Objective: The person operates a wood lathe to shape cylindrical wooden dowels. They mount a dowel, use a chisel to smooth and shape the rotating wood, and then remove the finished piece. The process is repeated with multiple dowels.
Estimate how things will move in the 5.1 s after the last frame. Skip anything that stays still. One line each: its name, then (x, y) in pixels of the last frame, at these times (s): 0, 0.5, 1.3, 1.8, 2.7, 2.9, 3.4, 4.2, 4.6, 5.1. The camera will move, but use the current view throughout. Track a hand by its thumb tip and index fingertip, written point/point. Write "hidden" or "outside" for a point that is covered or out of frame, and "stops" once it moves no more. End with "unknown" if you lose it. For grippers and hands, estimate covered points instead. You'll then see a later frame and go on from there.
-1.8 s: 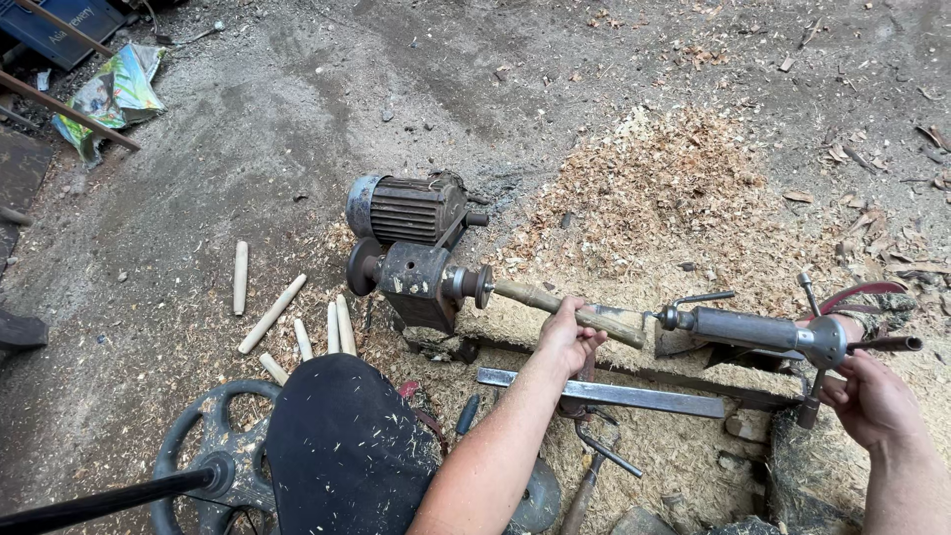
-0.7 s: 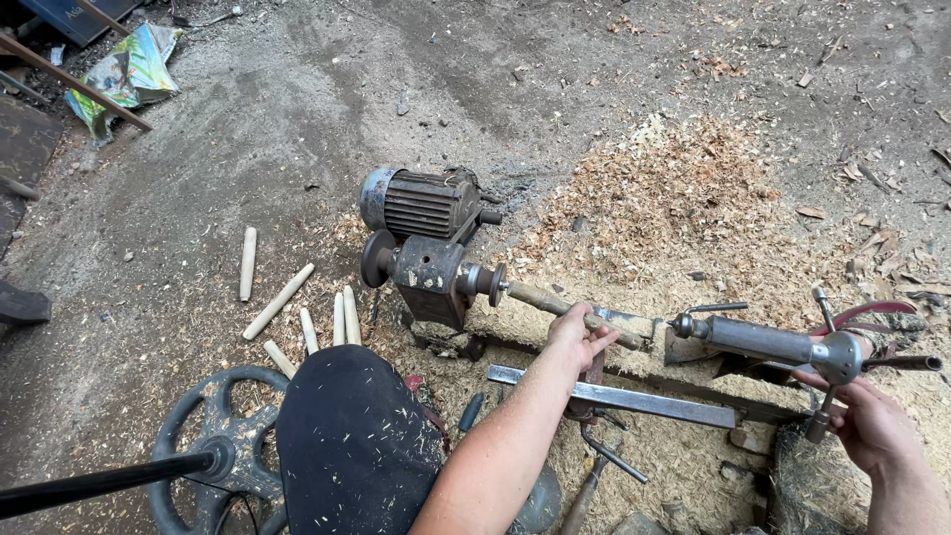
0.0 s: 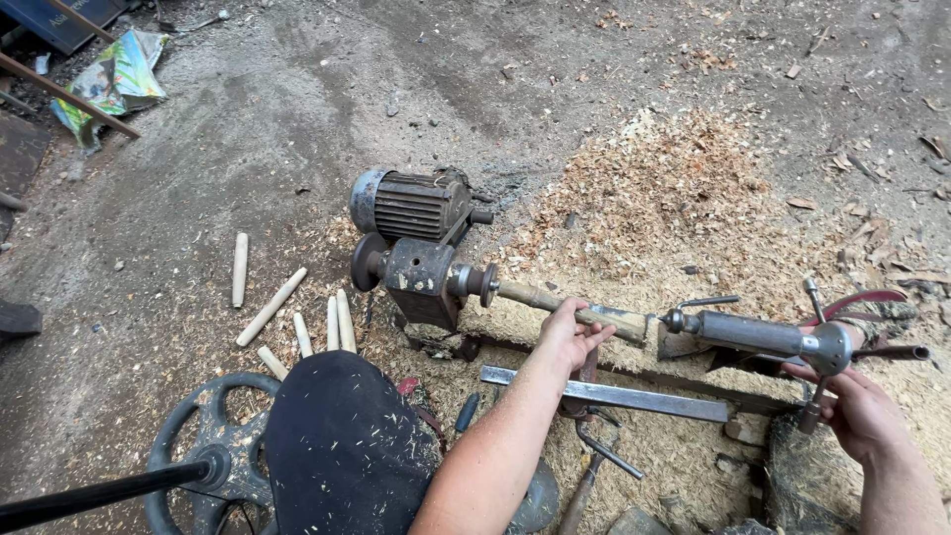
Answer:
wooden dowel: (572, 312) (576, 303) (569, 309) (577, 300) (575, 310) (576, 293) stops
tailstock handwheel with spokes: (829, 348) (835, 341) (844, 354) (855, 342) (841, 355) (845, 344) (861, 348) (859, 350) (845, 343) (839, 349)
left hand: (581, 303)/(586, 308) (588, 292)/(595, 300) (586, 293)/(596, 299) (587, 291)/(596, 296) (589, 292)/(597, 298) (584, 295)/(593, 304) (591, 286)/(601, 294) (609, 291)/(614, 292) (676, 330)/(672, 336) (806, 364)/(806, 332)
right hand: (831, 367)/(812, 355) (825, 378)/(795, 371) (876, 357)/(841, 356) (925, 349)/(871, 328) (928, 343)/(843, 362) (926, 342)/(860, 356) outside/(887, 314) outside/(917, 317) (855, 325)/(829, 341) (895, 291)/(863, 269)

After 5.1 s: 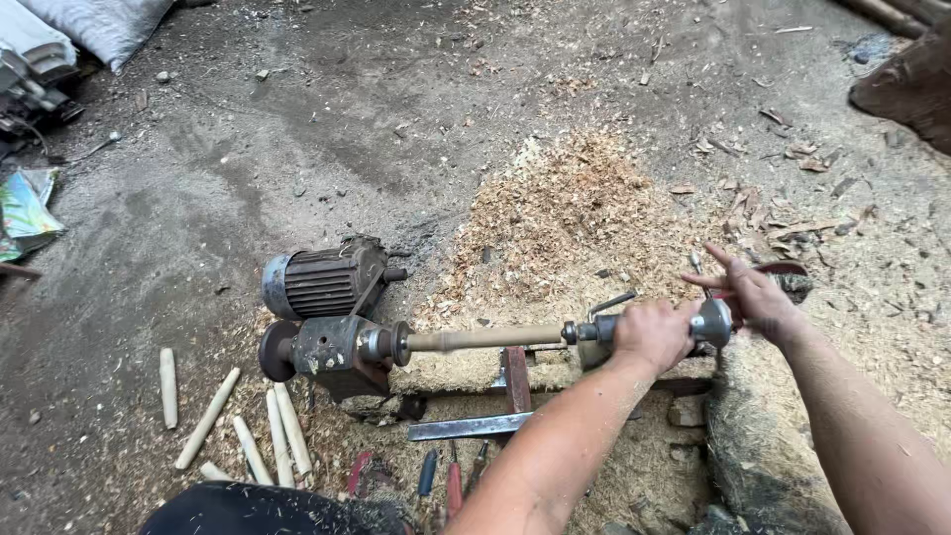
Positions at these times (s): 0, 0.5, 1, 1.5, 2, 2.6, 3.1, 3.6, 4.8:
metal tool rest bar: (483, 427) (483, 427) (483, 427) (483, 427) (483, 427) (483, 427) (483, 427) (483, 427) (506, 420)
left hand: (691, 343)/(684, 313) (689, 334)/(683, 306) (679, 321)/(671, 310) (676, 307)/(678, 306) (683, 312)/(675, 307) (676, 314)/(675, 311) (680, 328)/(671, 301) (679, 318)/(667, 313) (513, 429)/(503, 437)
right hand: (738, 260)/(714, 245) (781, 261)/(764, 232) (731, 347)/(714, 365) (663, 235)/(675, 245) (744, 358)/(740, 364) (651, 285)/(658, 296) (753, 334)/(739, 329) (642, 275)/(655, 284) (518, 476)/(538, 470)

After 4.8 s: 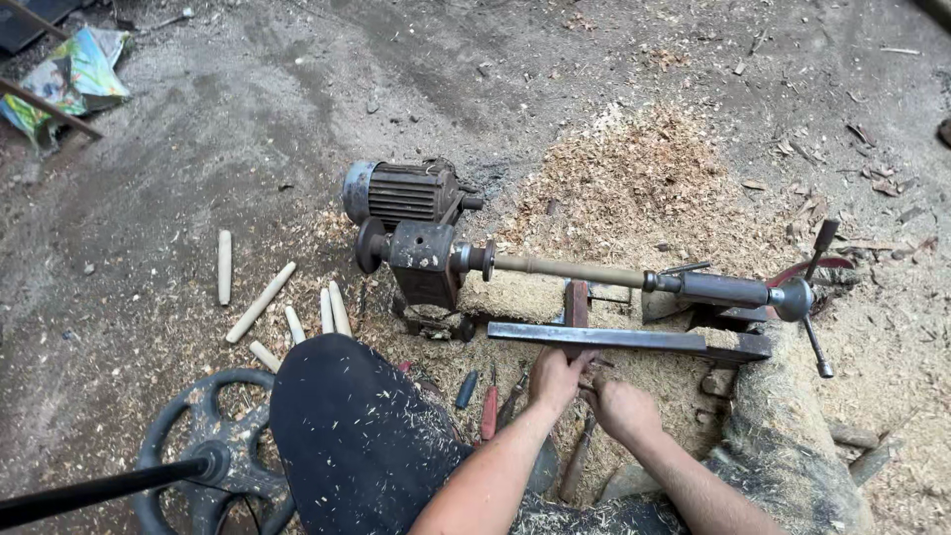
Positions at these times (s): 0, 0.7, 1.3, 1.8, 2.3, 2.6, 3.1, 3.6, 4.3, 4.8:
metal tool rest bar: (596, 337) (597, 296) (601, 296) (599, 294) (608, 299) stops
bent metal locking lever: (588, 389) (586, 348) (591, 345) (604, 361) stops
yellow-handled flat chisel: hidden hidden hidden hidden hidden hidden (591, 435) (586, 404) (599, 422) (612, 437)
brown-handled chisel: (578, 453) (578, 453) (578, 453) (594, 446) (627, 437) (593, 436) (594, 466) stops
red-handled tool: (489, 410) (489, 410) (489, 410) (489, 410) (501, 388) (500, 400) (498, 388) (489, 402) stops
round gray sharpening disc: (541, 465) (541, 465) (541, 465) (541, 465) (541, 465) (541, 465) (541, 465) (541, 465) (542, 483) (554, 387)
left hand: (593, 350)/(576, 358) (588, 317)/(574, 328) (594, 320)/(574, 330) (590, 328)/(560, 306) (509, 390)/(498, 388) (506, 414)/(497, 413) (506, 402)/(495, 402) (576, 372)/(586, 387) (545, 458)/(535, 459) (539, 362)/(527, 348)
right hand: (588, 392)/(604, 392) (586, 355)/(600, 354) (586, 361)/(595, 360) (591, 425)/(597, 429) (618, 414)/(629, 412) (578, 420)/(580, 419) (583, 426)/(592, 415) (583, 391)/(569, 387) (580, 406)/(581, 410) (564, 414)/(575, 405)

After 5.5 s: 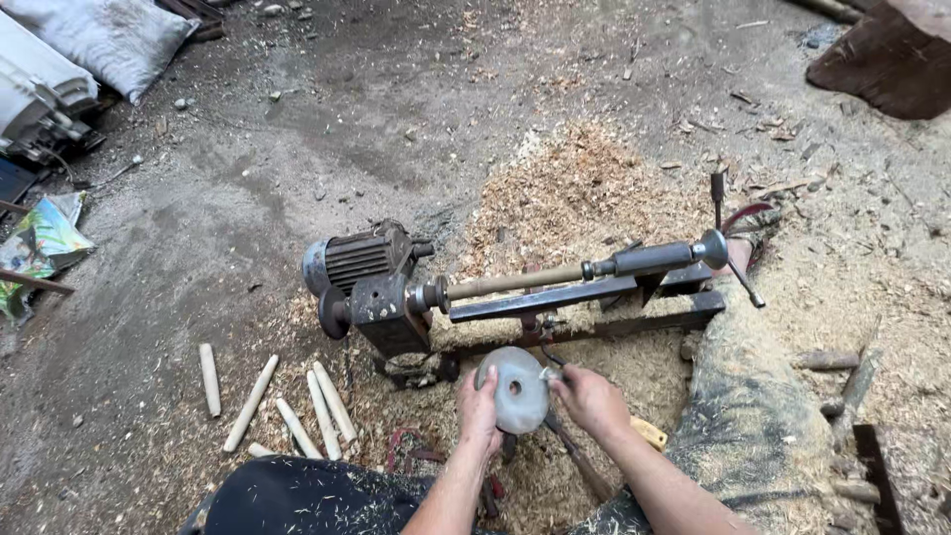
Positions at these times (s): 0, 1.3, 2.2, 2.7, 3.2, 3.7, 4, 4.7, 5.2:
yellow-handled flat chisel: (603, 407) (592, 408) (579, 413) (569, 354) (584, 330) (561, 333) (545, 343) (505, 348) (492, 353)
round gray sharpening disc: (514, 389) (522, 379) (533, 465) stops
left hand: (490, 365)/(492, 361) (501, 359)/(501, 362) (539, 426)/(527, 419) (555, 322)/(574, 331) (580, 305)/(593, 326) (551, 320)/(578, 335) (538, 338)/(551, 342) (498, 340)/(516, 346) (484, 345)/(499, 347)
right hand: (536, 394)/(550, 392) (542, 393)/(551, 392) (569, 373)/(564, 379) (579, 348)/(559, 365) (591, 317)/(580, 328) (569, 325)/(558, 345) (554, 334)/(541, 353) (513, 340)/(501, 362) (499, 343)/(487, 364)

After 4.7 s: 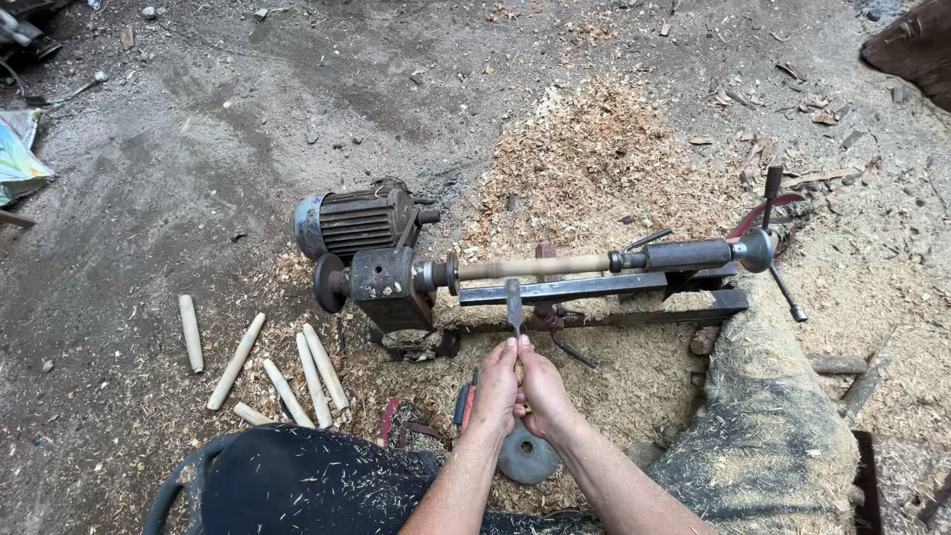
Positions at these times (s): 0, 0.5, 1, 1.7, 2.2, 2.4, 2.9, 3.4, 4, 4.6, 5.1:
yellow-handled flat chisel: (517, 348) (503, 352) (476, 350) (478, 348) (498, 343) (510, 345) (549, 342) (587, 337) (575, 339) (597, 338) (602, 336)
left hand: (509, 339)/(528, 345) (495, 344)/(509, 345) (468, 329)/(485, 345) (473, 328)/(487, 348) (494, 326)/(512, 344) (505, 326)/(521, 343) (541, 320)/(557, 340) (579, 314)/(596, 334) (565, 320)/(584, 335) (588, 314)/(605, 332) (591, 311)/(608, 331)
right hand: (526, 340)/(512, 362) (511, 342)/(497, 365) (484, 344)/(470, 356) (484, 340)/(468, 352) (508, 338)/(493, 351) (520, 338)/(504, 349) (558, 337)/(543, 350) (597, 334)/(582, 346) (586, 335)/(570, 347) (608, 324)/(595, 341) (613, 326)/(594, 338)

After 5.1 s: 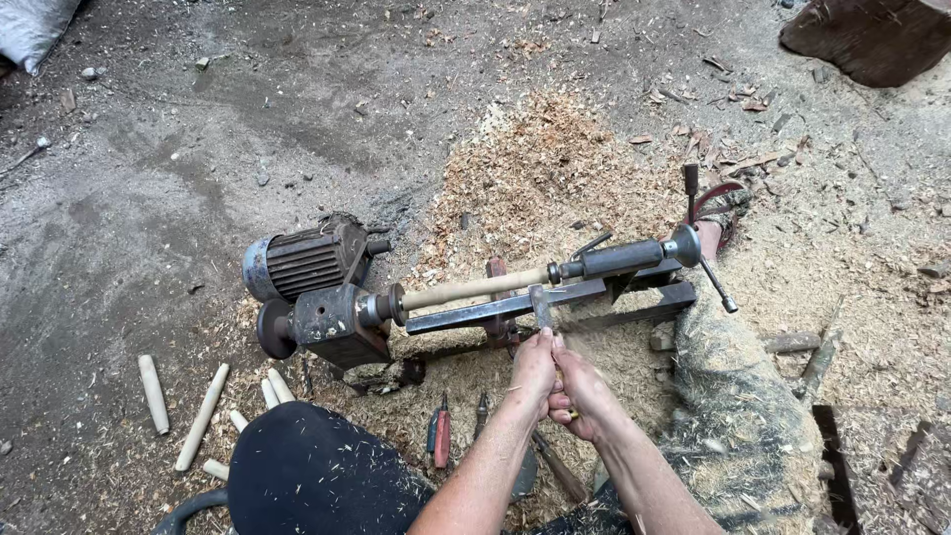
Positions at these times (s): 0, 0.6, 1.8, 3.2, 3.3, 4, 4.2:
yellow-handled flat chisel: (553, 352) (523, 358) (554, 350) (569, 348) stops
left hand: (541, 328)/(560, 346) (510, 340)/(531, 358) (541, 334)/(561, 348) (560, 329)/(578, 346) (561, 329)/(575, 342) (555, 337)/(570, 347) (555, 339)/(563, 339)
right hand: (560, 341)/(544, 355) (529, 348)/(518, 362) (563, 339)/(551, 357) (580, 337)/(571, 355) (578, 339)/(568, 350) (574, 341)/(568, 358) (575, 343)/(566, 358)

